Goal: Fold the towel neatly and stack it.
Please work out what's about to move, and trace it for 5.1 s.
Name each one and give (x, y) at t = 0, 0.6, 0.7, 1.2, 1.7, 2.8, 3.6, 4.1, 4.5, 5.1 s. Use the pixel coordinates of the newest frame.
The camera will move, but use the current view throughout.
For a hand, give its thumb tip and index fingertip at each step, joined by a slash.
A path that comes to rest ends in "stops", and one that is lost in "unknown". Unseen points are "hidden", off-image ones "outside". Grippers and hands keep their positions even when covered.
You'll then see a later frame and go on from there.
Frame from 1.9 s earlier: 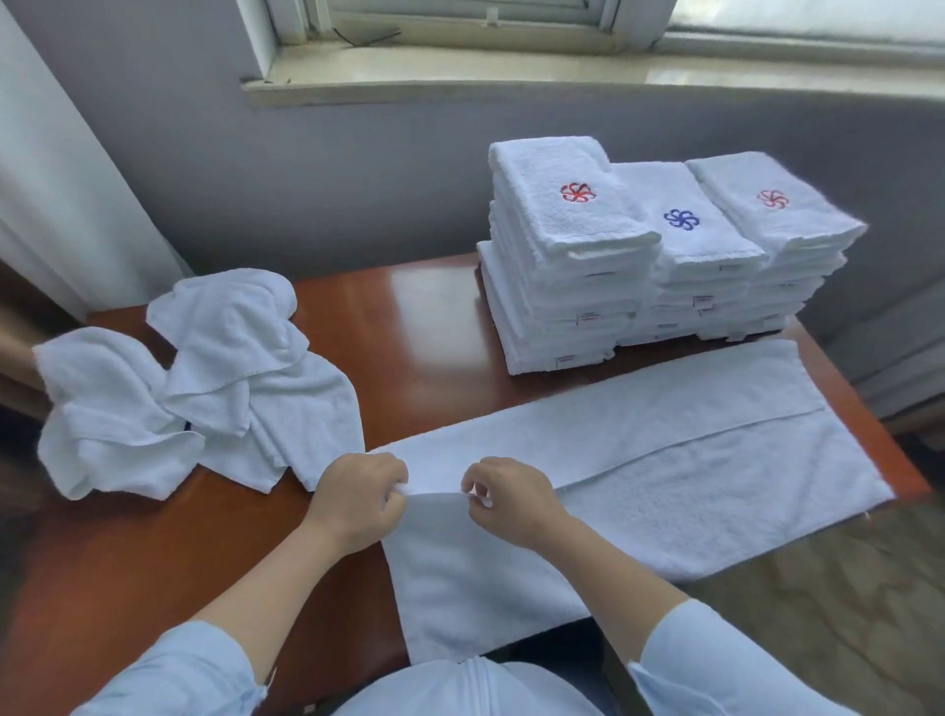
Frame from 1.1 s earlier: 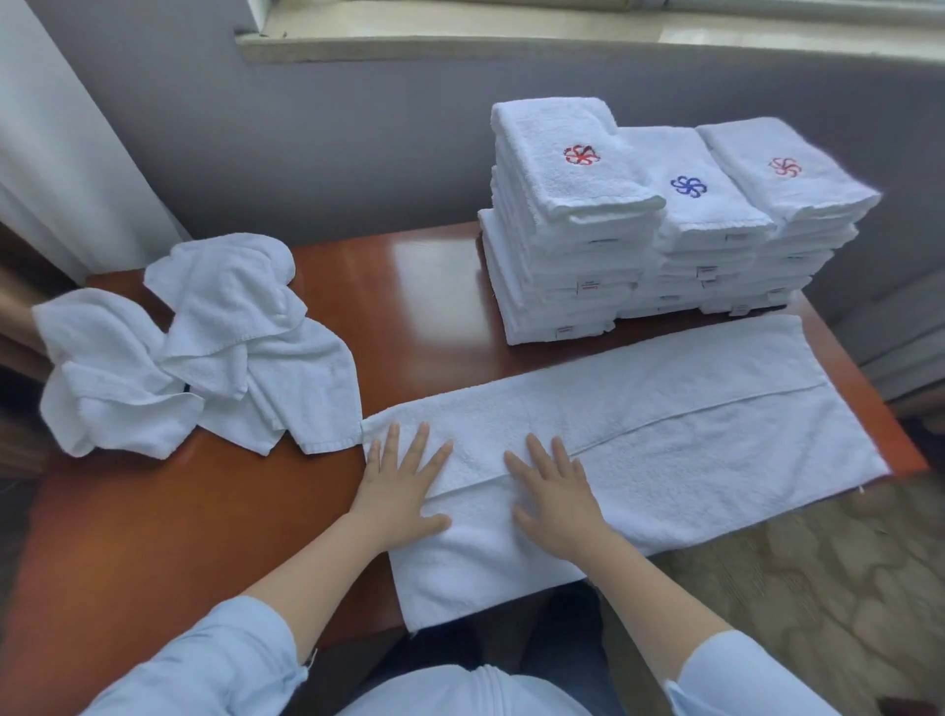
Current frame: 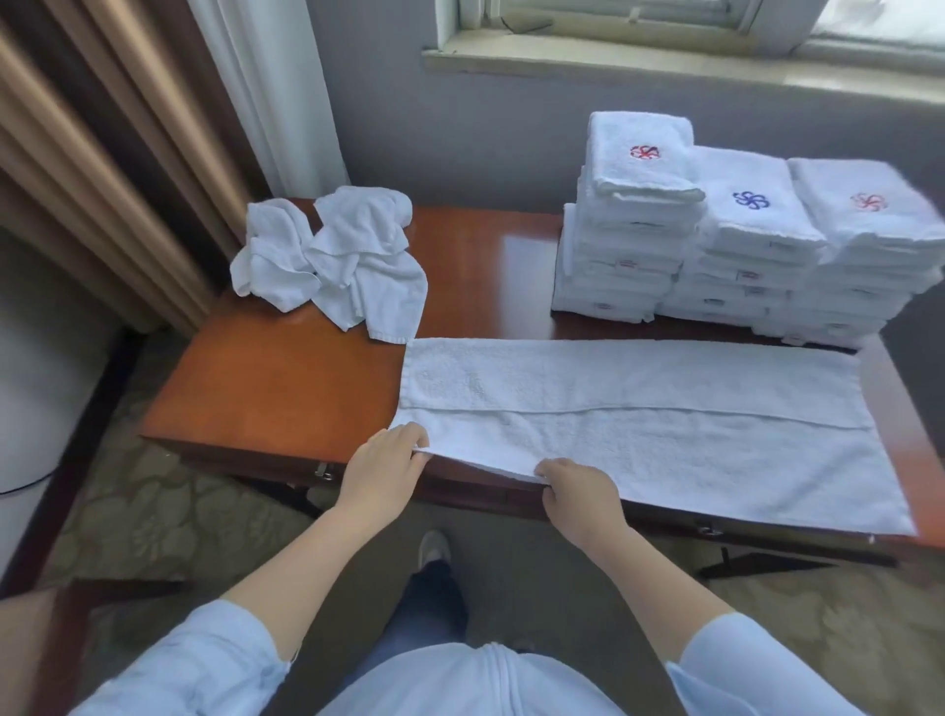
white towel with purple flower: (642, 425) (654, 389) (649, 381) (632, 382) (605, 382) (660, 383) (628, 368) (614, 369) (635, 379) (635, 379)
left hand: (423, 445)/(422, 448) (412, 366)/(410, 369) (416, 353)/(412, 355) (423, 352)/(447, 332) (573, 372)/(595, 366) (752, 459)/(754, 453) (762, 349)/(753, 362) (766, 363)/(757, 363) (746, 381)/(728, 355) (612, 414)/(579, 389)
right hand: (558, 484)/(541, 476) (597, 379)/(583, 374) (595, 361)/(581, 352) (582, 367)/(571, 357) (659, 410)/(667, 379) (851, 494)/(839, 486) (844, 370)/(844, 366) (859, 396)/(861, 383) (803, 395)/(783, 357) (681, 407)/(645, 368)

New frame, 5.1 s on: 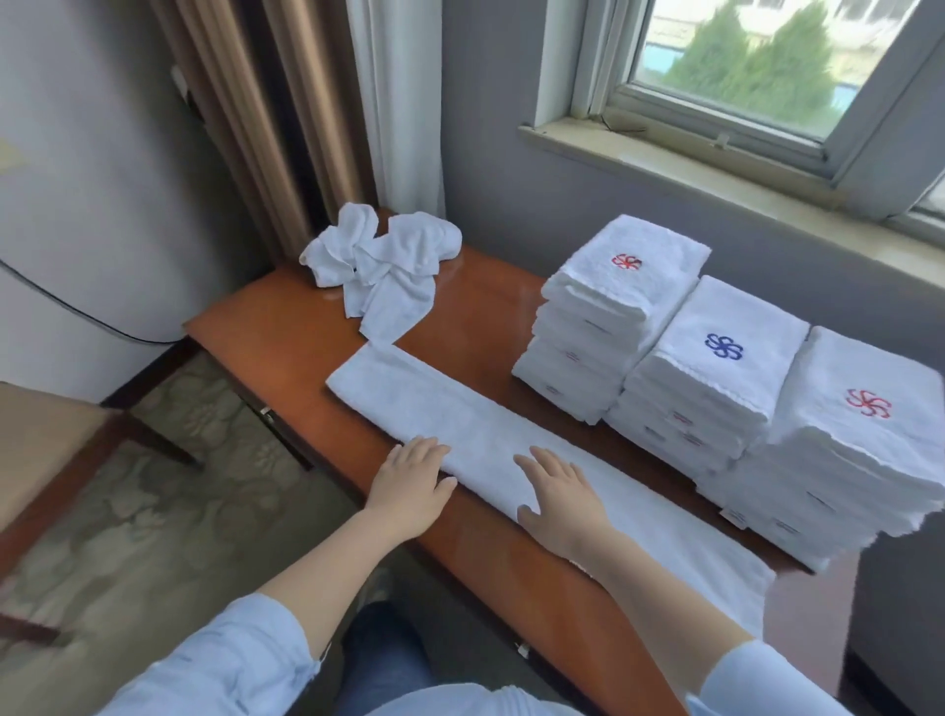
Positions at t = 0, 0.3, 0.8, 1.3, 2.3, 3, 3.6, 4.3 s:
white towel with purple flower: (524, 469) (524, 469) (524, 469) (507, 457) (508, 437) (578, 495) stops
left hand: (452, 470)/(447, 438) (393, 405)/(394, 378) (363, 359)/(373, 334) (377, 349)/(381, 342) (460, 353)/(460, 359) (510, 436)/(532, 429) (513, 461)/(530, 425) (430, 423)/(453, 395)
right hand: (522, 501)/(516, 450) (459, 436)/(460, 398) (398, 414)/(411, 390) (390, 417)/(407, 394) (410, 376)/(439, 368) (544, 485)/(565, 467) (529, 485)/(560, 445) (441, 441)/(476, 410)

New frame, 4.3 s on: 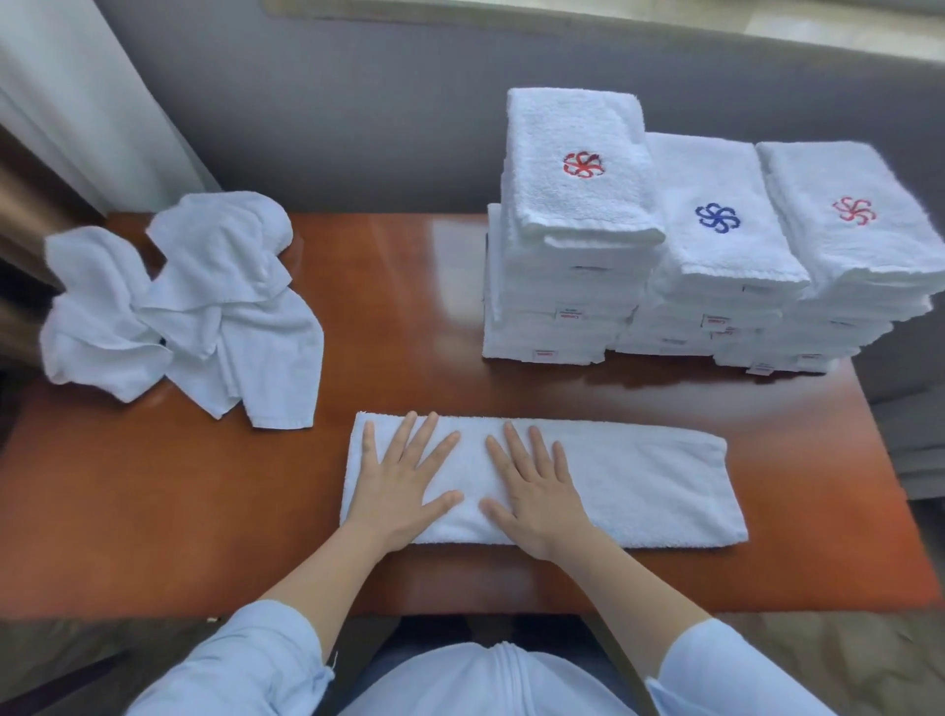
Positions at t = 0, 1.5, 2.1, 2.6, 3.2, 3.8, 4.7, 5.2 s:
white towel with purple flower: (543, 481) (549, 484) (550, 499) (466, 498) (448, 486) (487, 491) (714, 491) (717, 492)
left hand: (458, 486)/(449, 429) (704, 494)/(682, 447) (587, 461)/(594, 461) (381, 437)/(385, 453) (352, 454)/(349, 424) (425, 474)/(382, 453) (704, 563)/(657, 560) (706, 536)/(685, 526)
right hand: (484, 494)/(495, 434) (703, 463)/(710, 460) (647, 430)/(615, 414) (469, 420)/(473, 426) (427, 425)/(414, 418) (480, 432)/(462, 402) (740, 493)/(759, 438) (762, 515)/(779, 475)

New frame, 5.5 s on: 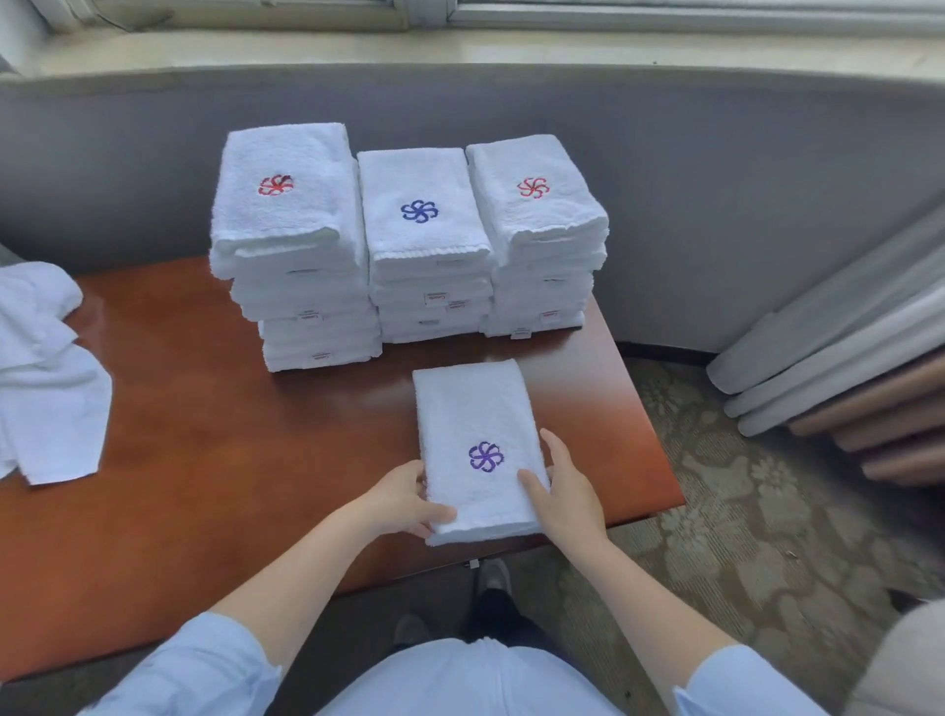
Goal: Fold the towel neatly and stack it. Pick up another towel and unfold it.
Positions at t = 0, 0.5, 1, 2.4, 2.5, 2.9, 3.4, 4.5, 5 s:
white towel with purple flower: (478, 450) (483, 456) (480, 470) (414, 154) (412, 135) (421, 159) (418, 181) (397, 175) (397, 175)
left hand: (455, 517)/(447, 484) (451, 488)/(418, 420) (428, 509)/(417, 426) (340, 217)/(361, 106) (344, 194)/(362, 92) (367, 198)/(377, 130) (374, 220)/(388, 185) outside outside
right hand: (522, 468)/(543, 429) (520, 481)/(537, 419) (519, 499)/(527, 429) (474, 204)/(457, 94) (472, 178)/(453, 79) (468, 177)/(449, 120) (457, 209)/(443, 165) (26, 378)/outside outside

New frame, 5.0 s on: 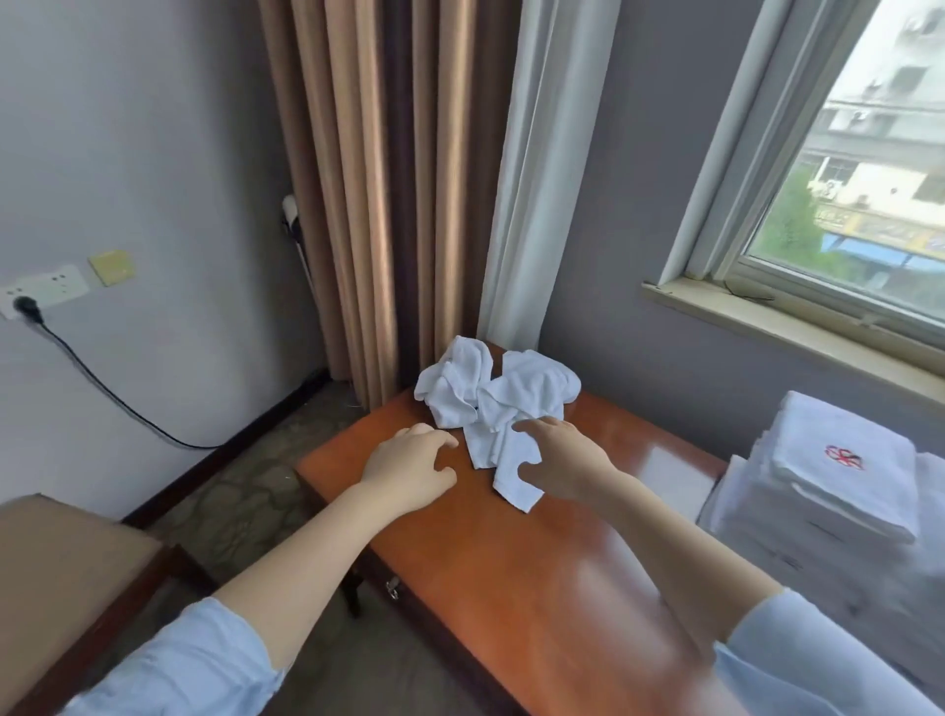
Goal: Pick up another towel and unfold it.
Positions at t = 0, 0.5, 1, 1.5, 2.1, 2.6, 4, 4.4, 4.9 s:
white towel with red flower: (520, 413) (520, 413) (520, 413) (526, 430) (522, 419) (513, 419) (524, 475) (517, 506) (531, 605)
left hand: (450, 466)/(457, 436) (484, 407)/(490, 391) (513, 392)/(512, 370) (553, 405)/(542, 373) (567, 332)/(580, 326) (568, 339)/(583, 313) (446, 468)/(457, 469) (455, 494)/(479, 470) (479, 555)/(509, 536)
right hand: (527, 458)/(513, 421) (539, 411)/(539, 385) (545, 396)/(554, 370) (560, 409)/(558, 408) (581, 398)/(593, 361) (599, 362)/(590, 367) (522, 525)/(533, 530) (527, 529)/(531, 512) (532, 624)/(558, 589)

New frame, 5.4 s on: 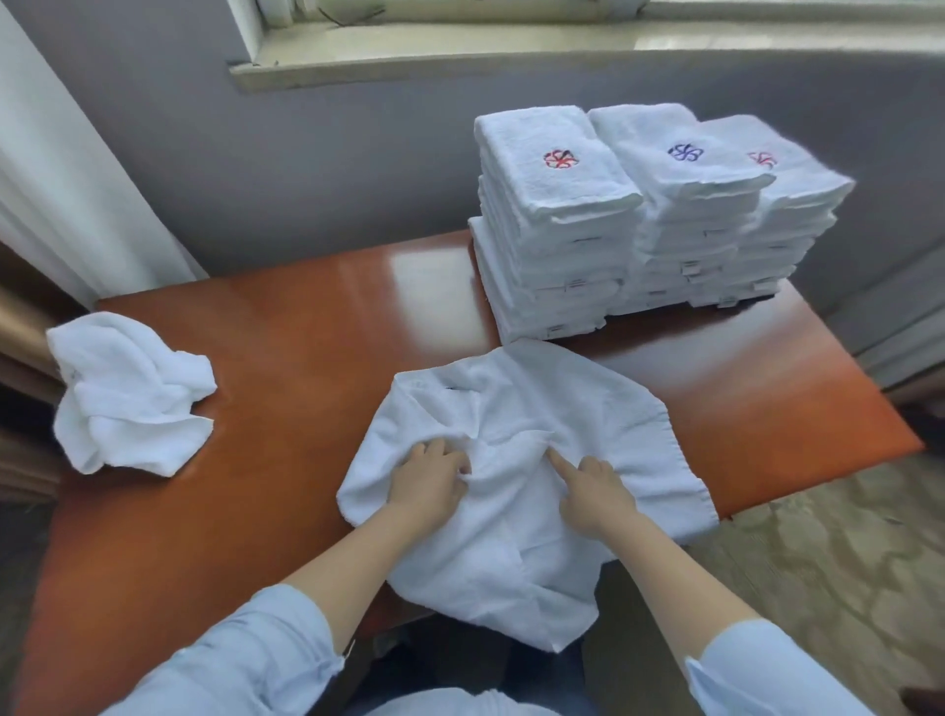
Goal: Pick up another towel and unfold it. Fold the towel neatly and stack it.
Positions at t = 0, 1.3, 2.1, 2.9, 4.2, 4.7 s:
white towel with red flower: (524, 484) (518, 463) (485, 476) (500, 464) (491, 494) (377, 304)
left hand: (462, 471)/(466, 465) (262, 542)/(276, 535) (287, 535)/(271, 541) (386, 465)/(389, 437) (300, 438)/(317, 434) (150, 260)/(166, 259)
right hand: (567, 492)/(548, 440) (260, 568)/(267, 571) (395, 507)/(379, 504) (509, 445)/(490, 426) (513, 401)/(497, 394) (435, 207)/(428, 209)

